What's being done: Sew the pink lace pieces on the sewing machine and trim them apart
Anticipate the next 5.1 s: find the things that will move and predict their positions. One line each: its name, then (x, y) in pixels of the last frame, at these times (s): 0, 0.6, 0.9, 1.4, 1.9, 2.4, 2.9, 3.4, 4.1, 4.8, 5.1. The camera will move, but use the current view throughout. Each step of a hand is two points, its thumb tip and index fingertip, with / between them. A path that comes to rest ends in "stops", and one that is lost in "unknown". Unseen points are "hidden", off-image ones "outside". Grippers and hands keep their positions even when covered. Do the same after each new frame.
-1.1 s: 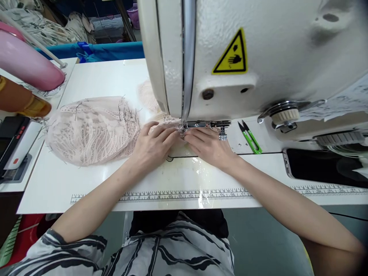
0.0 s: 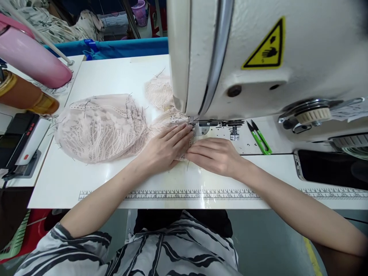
pink lace piece: (171, 130) (175, 130) (175, 128) (174, 128) (174, 127) (175, 127) (175, 125) (172, 124) (170, 122) stops
left hand: (184, 152)/(193, 135) (177, 150)/(192, 135) (177, 150)/(191, 134) (183, 151)/(192, 132) (186, 151)/(192, 132) (185, 151)/(194, 133) (186, 151)/(195, 136) (183, 143)/(187, 140) (181, 140)/(186, 136) (181, 141)/(192, 133) (182, 140)/(191, 131)
right hand: (191, 154)/(189, 157) (186, 159)/(184, 159) (187, 158)/(184, 160) (193, 152)/(190, 155) (199, 147)/(193, 151) (206, 140)/(199, 144) (210, 136)/(198, 142) (199, 143)/(191, 147) (201, 138)/(192, 142) (204, 133)/(197, 131) (202, 129)/(198, 131)

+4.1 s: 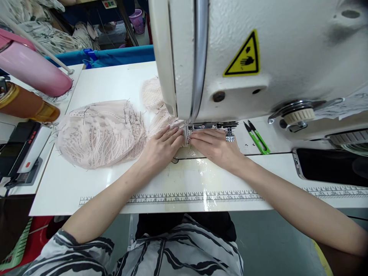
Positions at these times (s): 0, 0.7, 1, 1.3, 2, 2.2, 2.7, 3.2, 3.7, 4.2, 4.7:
pink lace piece: (167, 125) (168, 124) (167, 122) (166, 124) (166, 121) (166, 120) (166, 118) (164, 116) (164, 122) stops
pink lace piece: (101, 134) (101, 134) (101, 134) (101, 134) (101, 134) (101, 134) (101, 134) (101, 134) (106, 135) (104, 135) (136, 150)
left hand: (178, 143)/(183, 139) (179, 144)/(189, 136) (180, 143)/(189, 134) (180, 144)/(189, 136) (179, 144)/(189, 132) (180, 143)/(187, 130) (181, 142)/(186, 128) (180, 142)/(187, 129) (113, 129)/(115, 132) (64, 124)/(67, 125) unknown
right hand: (199, 140)/(190, 144) (202, 135)/(194, 133) (199, 131)/(196, 133) (197, 137)/(193, 133) (193, 144)/(189, 138) (193, 143)/(189, 136) (192, 141)/(189, 132) (197, 135)/(196, 130) (199, 134)/(199, 133) (202, 133)/(199, 132) (203, 129)/(201, 130)

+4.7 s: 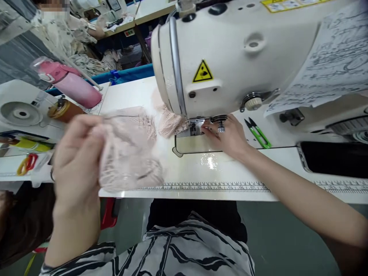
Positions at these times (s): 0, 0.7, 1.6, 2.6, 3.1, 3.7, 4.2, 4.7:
pink lace piece: (148, 144) (180, 159) (177, 156) (179, 155) (179, 154) (180, 148) (179, 146) (180, 143)
right hand: (204, 126)/(203, 128) (205, 136)/(192, 138) (207, 136)/(197, 131) (209, 135)/(194, 126) (208, 136)/(194, 127) (208, 140)/(200, 146) (198, 150)/(198, 149) (199, 148)/(198, 148)

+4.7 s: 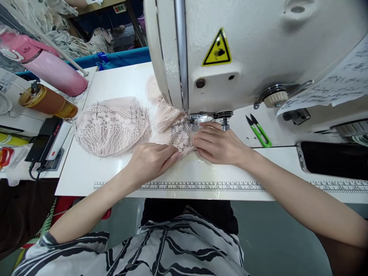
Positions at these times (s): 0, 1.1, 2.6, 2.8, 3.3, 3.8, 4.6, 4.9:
pink lace piece: (177, 140) (180, 138) (181, 138) (181, 138) (177, 135) (175, 133) stops
left hand: (180, 155)/(174, 155) (182, 147)/(187, 146) (190, 150)/(195, 133) (190, 150)/(196, 134) (184, 147)/(190, 141) (181, 142)/(186, 138) (184, 142)/(191, 132) (186, 142)/(192, 131)
right hand: (197, 145)/(196, 146) (198, 146)/(194, 148) (202, 138)/(196, 138) (202, 136)/(196, 136) (197, 143)/(192, 145) unknown

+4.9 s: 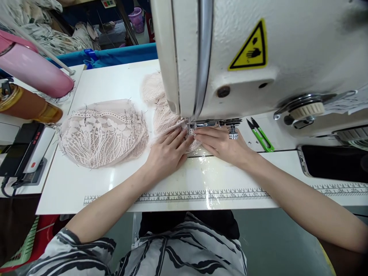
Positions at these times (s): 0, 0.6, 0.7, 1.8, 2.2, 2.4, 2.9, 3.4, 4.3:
pink lace piece: (176, 136) (175, 132) (175, 132) (174, 132) stops
left hand: (187, 149)/(193, 137) (187, 147)/(195, 136) (187, 148)/(196, 139) (182, 146)/(190, 142) (181, 145)/(190, 139) (182, 147)/(193, 135) (177, 147)/(191, 135) (181, 146)/(190, 132) (185, 147)/(188, 130)
right hand: (202, 137)/(195, 139) (203, 134)/(195, 132) (203, 135)/(194, 133) (193, 144)/(190, 145) (194, 144)/(189, 147) (193, 147)/(187, 146) (192, 145)/(186, 149) (192, 145)/(187, 147) (197, 140)/(191, 141)

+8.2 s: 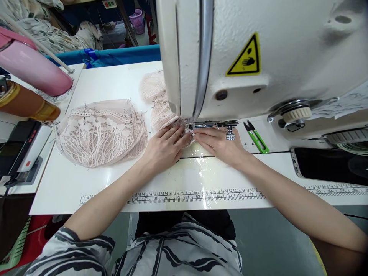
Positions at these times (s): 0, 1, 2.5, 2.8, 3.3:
pink lace piece: (171, 126) (169, 125) (165, 121) (166, 121) (162, 116)
left hand: (182, 145)/(190, 134) (179, 143)/(189, 134) (185, 144)/(187, 131) (185, 143)/(187, 130) (183, 142)/(184, 126)
right hand: (200, 136)/(195, 136) (194, 145)/(188, 140) (194, 143)/(190, 136) (194, 142)/(191, 133) (198, 137)/(195, 128)

